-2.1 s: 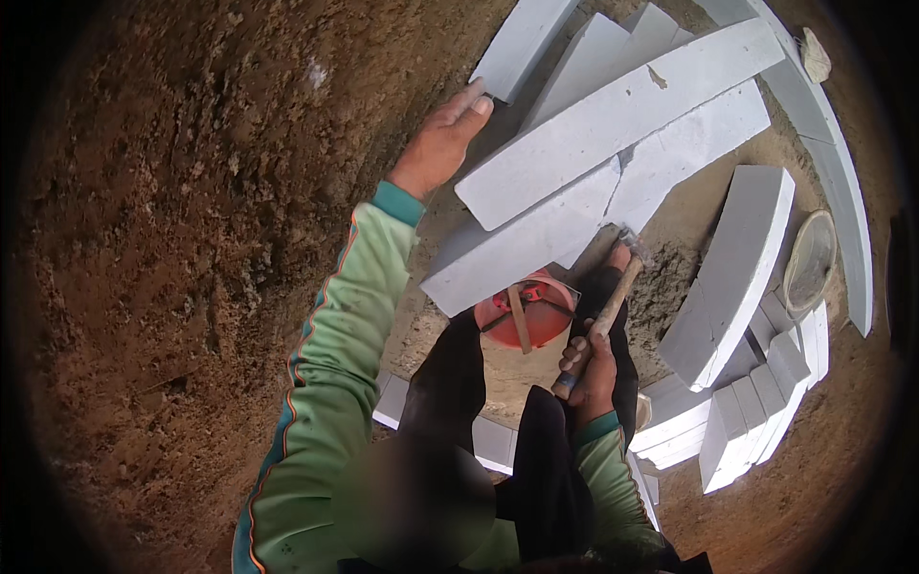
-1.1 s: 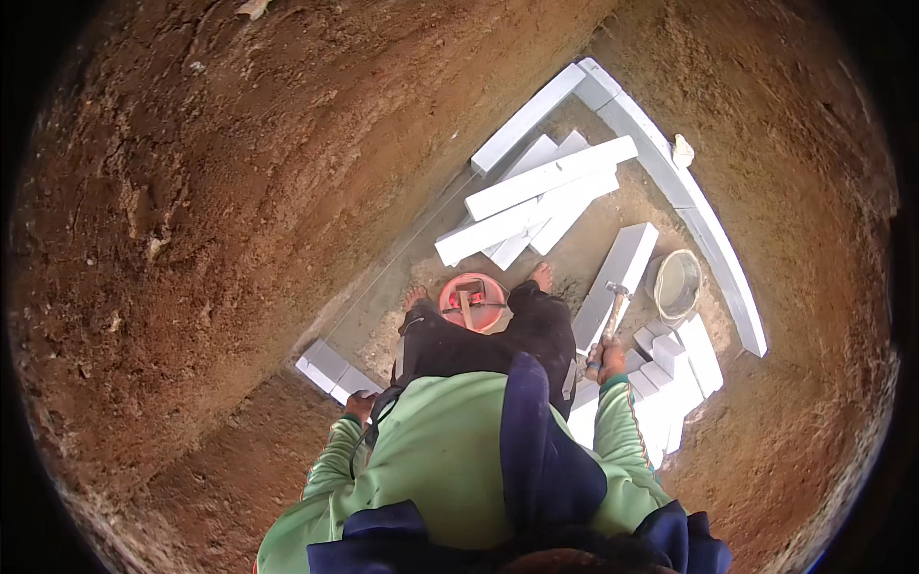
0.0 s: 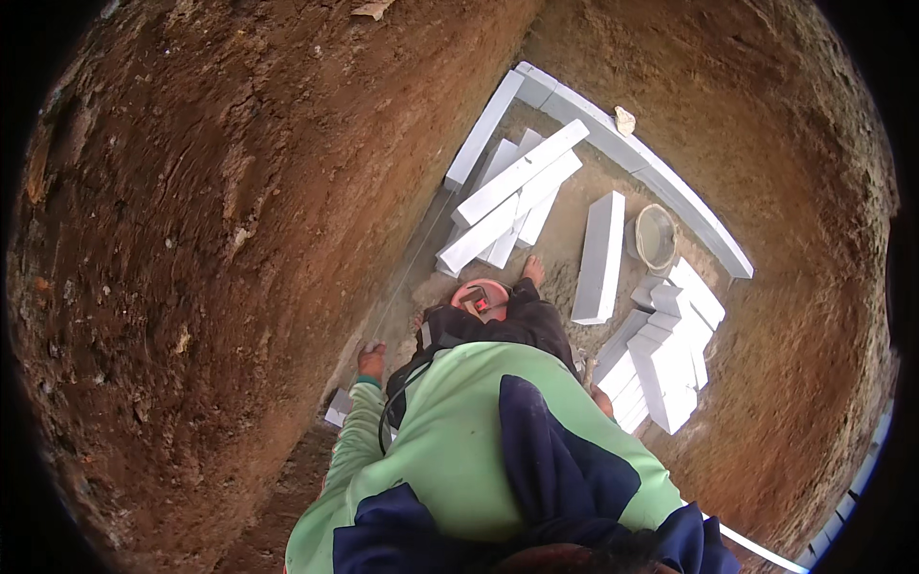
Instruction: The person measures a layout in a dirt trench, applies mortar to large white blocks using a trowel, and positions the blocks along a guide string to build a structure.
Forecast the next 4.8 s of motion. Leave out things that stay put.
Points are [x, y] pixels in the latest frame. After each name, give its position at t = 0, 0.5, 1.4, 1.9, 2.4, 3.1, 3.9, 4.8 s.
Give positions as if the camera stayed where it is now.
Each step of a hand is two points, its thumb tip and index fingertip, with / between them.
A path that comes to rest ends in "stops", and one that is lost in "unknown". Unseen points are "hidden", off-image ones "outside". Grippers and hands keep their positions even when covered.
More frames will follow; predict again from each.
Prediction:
long wooden-handled claw hammer: hidden [586, 381] [553, 410] [537, 426] [562, 437] [539, 408] [556, 414] [537, 421]
left hand: [379, 345]/[379, 345] [375, 375]/[371, 366] [363, 406]/[362, 406] [355, 404]/[353, 400] [386, 436]/[378, 432] [396, 464]/[389, 454] [400, 452]/[398, 452] [375, 461]/[375, 454]
right hand: [589, 383]/[582, 389] [589, 385]/[580, 391] [561, 409]/[553, 415] [541, 432]/[533, 437] [568, 443]/[563, 448] [551, 419]/[546, 425] [562, 426]/[556, 429] [545, 434]/[540, 437]

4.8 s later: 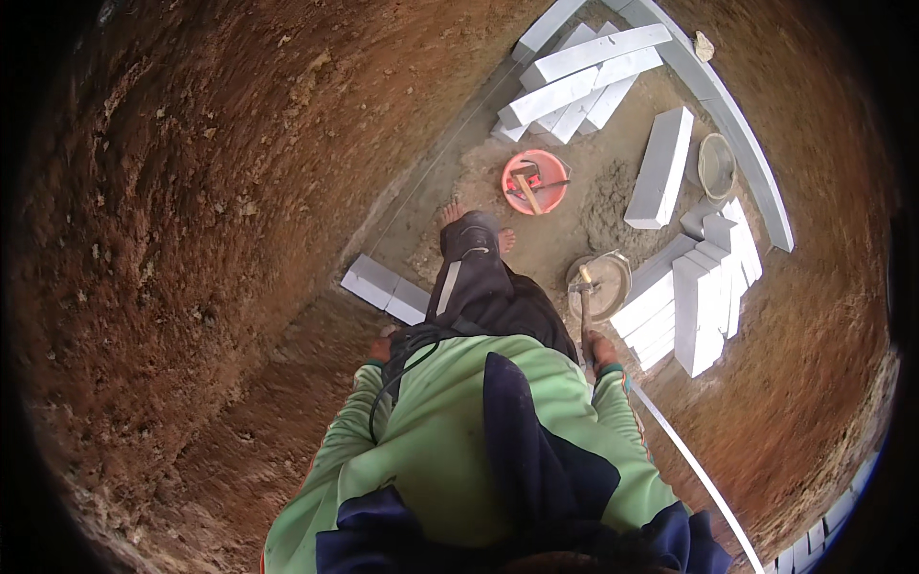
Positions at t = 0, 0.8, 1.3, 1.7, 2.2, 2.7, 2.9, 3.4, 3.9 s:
long wooden-handled claw hammer: [586, 316] [565, 330] [591, 306] [611, 258] [574, 258] [506, 272] [508, 268] [626, 219] [667, 185]
left hand: [398, 334]/[400, 327] [366, 318]/[368, 312] [385, 337]/[383, 331] [450, 397]/[449, 395] [457, 375]/[451, 371] [452, 334]/[441, 333] [473, 332]/[456, 324] [457, 320]/[444, 308] [528, 261]/[516, 237]
right hand: [592, 331]/[585, 335] [565, 338]/[557, 344] [598, 305]/[591, 312] [616, 278]/[614, 275] [588, 282]/[587, 278] [524, 311]/[524, 305] [519, 308]/[518, 305] [611, 256]/[615, 255] [636, 231]/[638, 228]

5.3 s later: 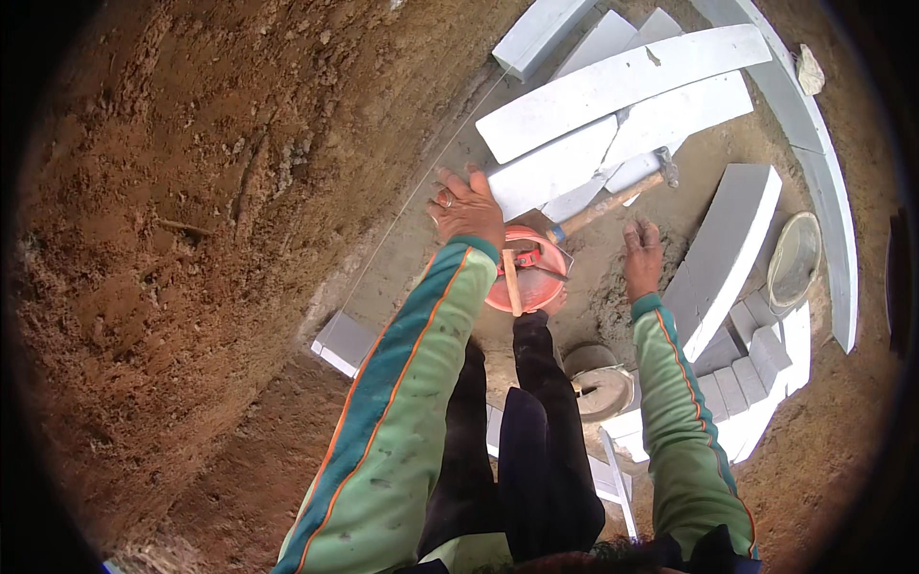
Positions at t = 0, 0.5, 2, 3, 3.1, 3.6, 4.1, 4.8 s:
left hand: [479, 205]/[460, 164] [483, 208]/[466, 169] [477, 222]/[465, 189] [481, 218]/[471, 189] [480, 217]/[471, 189] [482, 218]/[472, 188] [477, 224]/[455, 184] [480, 221]/[458, 180]
right hand: [627, 228]/[635, 217] [672, 126]/[690, 139] [654, 113]/[684, 139] [663, 100]/[690, 138] [662, 101]/[688, 137] [659, 105]/[685, 129] [652, 139]/[672, 140] [597, 395]/[598, 389]

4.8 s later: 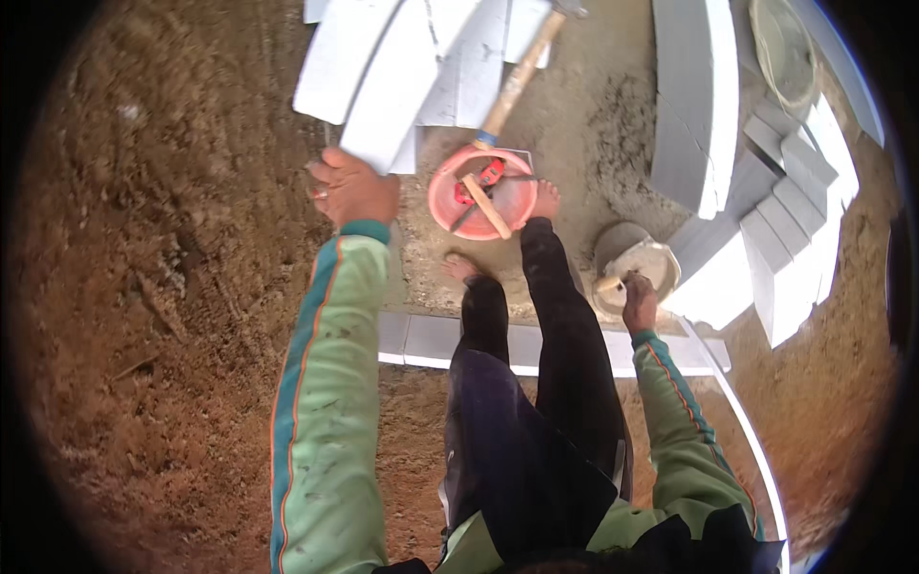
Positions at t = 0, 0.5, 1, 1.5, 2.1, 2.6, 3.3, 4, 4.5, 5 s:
mortar trowel with wooden handle: [615, 283] [615, 283] [628, 315] [632, 333] [759, 115] [714, 13] [750, 175] [766, 104] [750, 231] [710, 249]
left hand: [385, 178]/[333, 159] [358, 162]/[296, 143] [363, 170]/[298, 138] [365, 165]/[304, 133] [369, 179]/[302, 140] [372, 186]/[308, 145] [369, 177]/[312, 140] [364, 186]/[305, 152] [361, 179]/[308, 150] [358, 169]/[307, 142]
right hand: [631, 281]/[629, 274] [610, 279]/[610, 281] [614, 316]/[616, 319] [599, 340]/[603, 336] [709, 127]/[705, 128] [690, 24]/[698, 25] [685, 184]/[714, 176] [757, 132]/[746, 135] [714, 256]/[704, 260] [646, 272]/[675, 254]

